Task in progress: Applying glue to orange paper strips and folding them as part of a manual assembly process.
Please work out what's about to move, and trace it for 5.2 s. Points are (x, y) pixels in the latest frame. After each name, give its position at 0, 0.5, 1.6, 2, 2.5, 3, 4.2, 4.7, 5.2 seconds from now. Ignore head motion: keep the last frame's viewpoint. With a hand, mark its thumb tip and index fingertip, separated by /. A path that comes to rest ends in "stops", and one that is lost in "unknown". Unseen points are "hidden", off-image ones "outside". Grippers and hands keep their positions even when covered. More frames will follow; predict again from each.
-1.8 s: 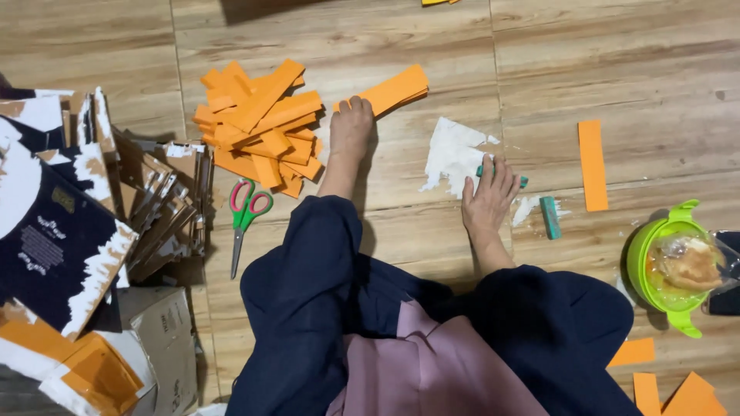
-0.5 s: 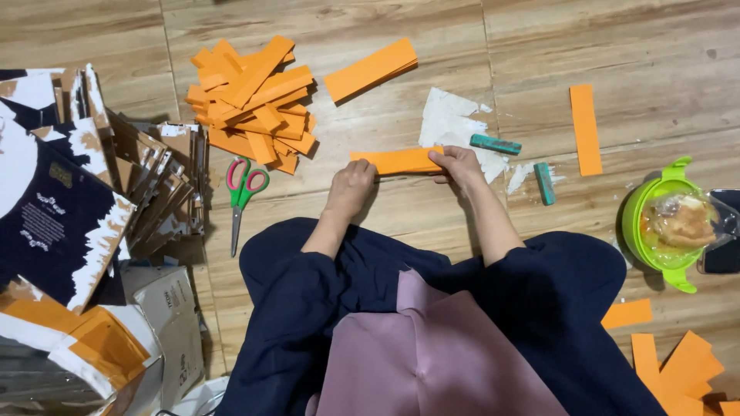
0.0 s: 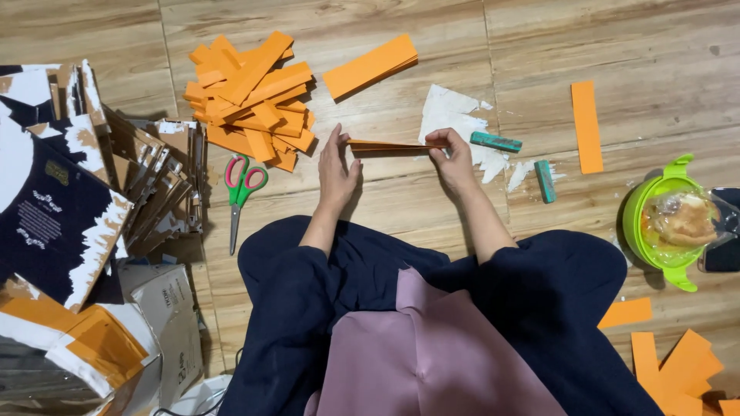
orange paper strip: (391, 146) (397, 153) (388, 160) (402, 156) (402, 157) (397, 156) stops
left hand: (358, 161)/(339, 126) (367, 163)/(368, 152) (371, 161)/(370, 163) (371, 172)/(369, 177) (373, 172)/(369, 174) (367, 172)/(365, 174) (419, 202)/(409, 160) stops
right hand: (429, 151)/(428, 137) (426, 154)/(423, 145) (394, 155)/(400, 154) (395, 164)/(403, 169) (397, 165)/(403, 166) (396, 163)/(402, 164) (427, 154)/(432, 153) (441, 147)/(446, 142) (428, 162)/(428, 148)

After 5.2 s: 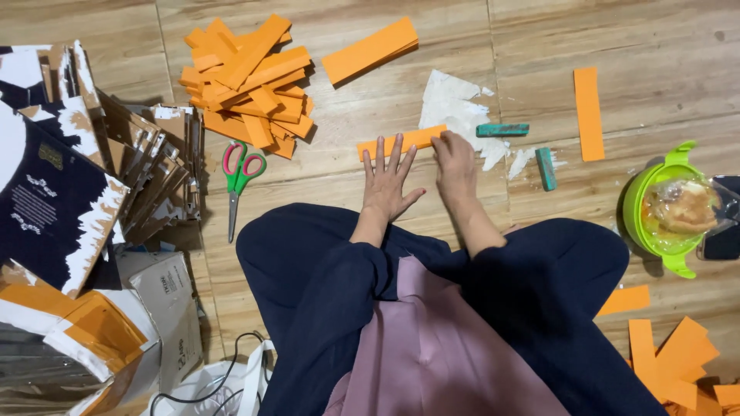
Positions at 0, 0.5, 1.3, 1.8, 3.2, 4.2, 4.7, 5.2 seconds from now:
orange paper strip: (402, 141) (404, 142) (403, 141) (402, 144) (393, 133) (394, 135) (396, 140) (382, 127)
teal rectangular block: (502, 129) (502, 129) (502, 129) (502, 129) (414, 166) (421, 178) (410, 116) (446, 30)
left hand: (423, 190)/(414, 148) (424, 191)/(414, 147) (414, 194)/(392, 148) (373, 162)/(370, 152) (402, 179)/(390, 114) (401, 180)/(387, 115) (403, 185)/(386, 118) (404, 165)/(371, 124)
right hand: (432, 152)/(433, 138) (441, 145)/(448, 144) (408, 180)/(426, 140) (416, 167)/(432, 139) (413, 166)/(408, 160) (419, 180)/(419, 174) (408, 119)/(407, 110) (400, 156)/(412, 149)

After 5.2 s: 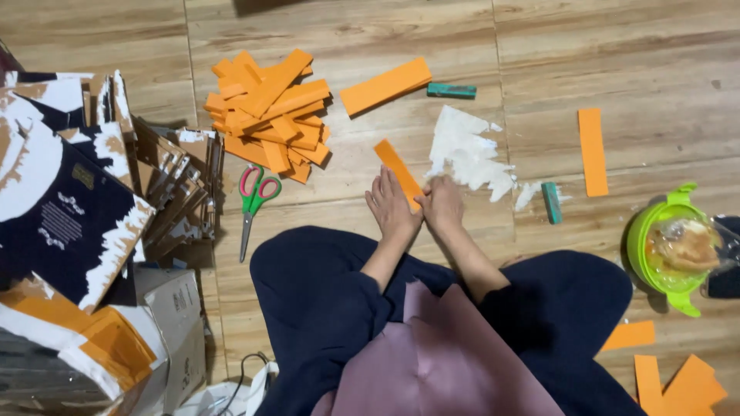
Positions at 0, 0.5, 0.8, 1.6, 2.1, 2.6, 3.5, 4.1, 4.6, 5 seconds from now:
orange paper strip: (400, 174) (414, 191) (426, 204) (446, 212) (437, 223) (283, 153) (282, 128) (483, 189) (455, 168) (453, 166)
left hand: (421, 211)/(390, 172) (365, 213)/(362, 208) (379, 232)/(374, 219) (399, 244)/(388, 221) (391, 245)/(389, 236) (336, 230)/(319, 203) (312, 171)/(313, 171) (426, 177)/(426, 158) outside outside
right hand: (416, 202)/(428, 195) (484, 191)/(473, 181) (496, 212)/(490, 200) (520, 226)/(519, 211) (499, 235)/(502, 225) (479, 252)/(478, 244) (460, 257)/(463, 248) (472, 179)/(468, 178) (450, 187)/(453, 177) (450, 188)/(450, 180)

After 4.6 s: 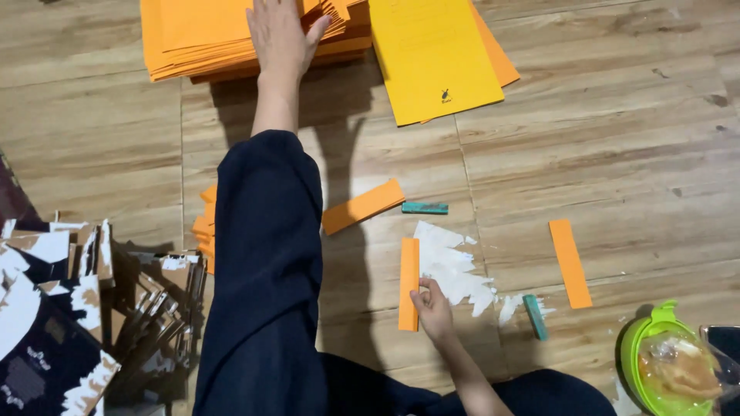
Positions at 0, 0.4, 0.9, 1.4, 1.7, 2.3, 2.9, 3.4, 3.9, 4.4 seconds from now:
orange paper strip: (409, 284) (409, 281) (435, 301) (469, 318) (457, 314) (457, 308) (552, 298) (396, 382) (376, 361) (393, 339)
orange paper folder: (225, 21) (232, 26) (347, 198) (366, 302) (346, 269) (324, 265) (345, 277) (339, 311) stops
left hand: (325, 16)/outside (283, 5)/(284, 9) (347, 258)/(349, 278) (276, 328)/(289, 334) (237, 310)/(238, 303) (197, 325)/(189, 322) (225, 330)/(157, 362) (388, 364)/(401, 355) (362, 340)/(361, 343) (363, 345)/(361, 336)
right hand: (414, 294)/(417, 283) (414, 294)/(414, 285) (464, 289)/(434, 278) (461, 304)/(465, 302) (425, 324)/(449, 322) (430, 326)/(448, 312) (510, 287)/(526, 277) (402, 358)/(389, 347) (397, 349)/(397, 332) (411, 322)/(414, 324)

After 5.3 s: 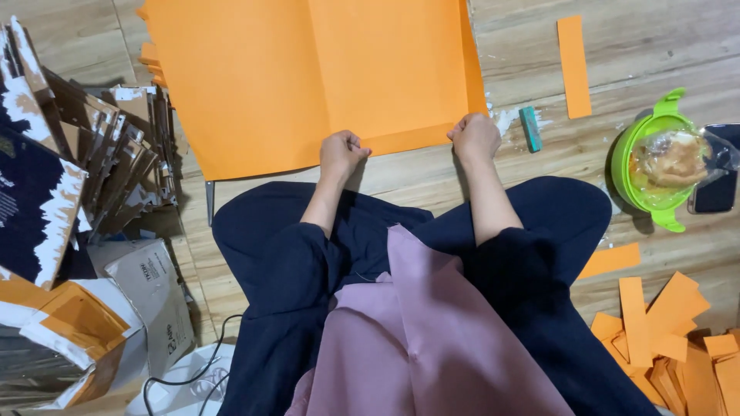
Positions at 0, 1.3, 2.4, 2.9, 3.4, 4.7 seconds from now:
left hand: (368, 154)/(360, 149) (400, 167)/(394, 123) (431, 193)/(417, 147) stops
right hand: (451, 135)/(456, 136) (452, 135)/(454, 133) (451, 136)/(454, 132) (451, 137)/(456, 135) (487, 123)/(474, 121) (447, 136)/(461, 124)

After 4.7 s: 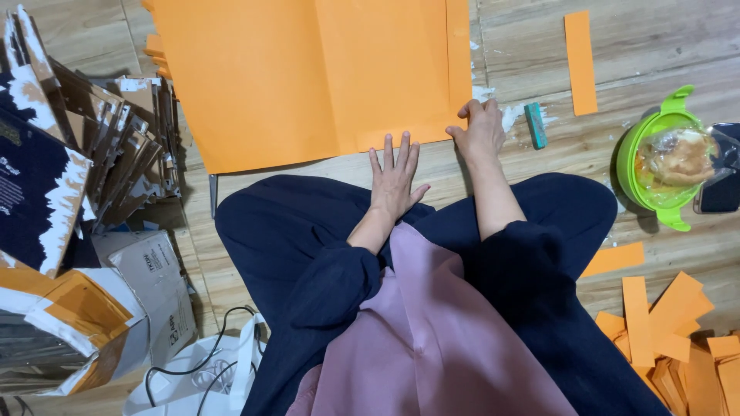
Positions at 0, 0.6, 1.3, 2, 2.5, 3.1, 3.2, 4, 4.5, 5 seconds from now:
right hand: (449, 131)/(464, 119) (444, 134)/(457, 118) (451, 133)/(458, 121) (442, 136)/(454, 120) (437, 141)/(447, 125) (429, 156)/(434, 135) (416, 161)/(421, 141) (473, 147)/(496, 125) (488, 125)/(495, 107) (466, 143)/(456, 124)

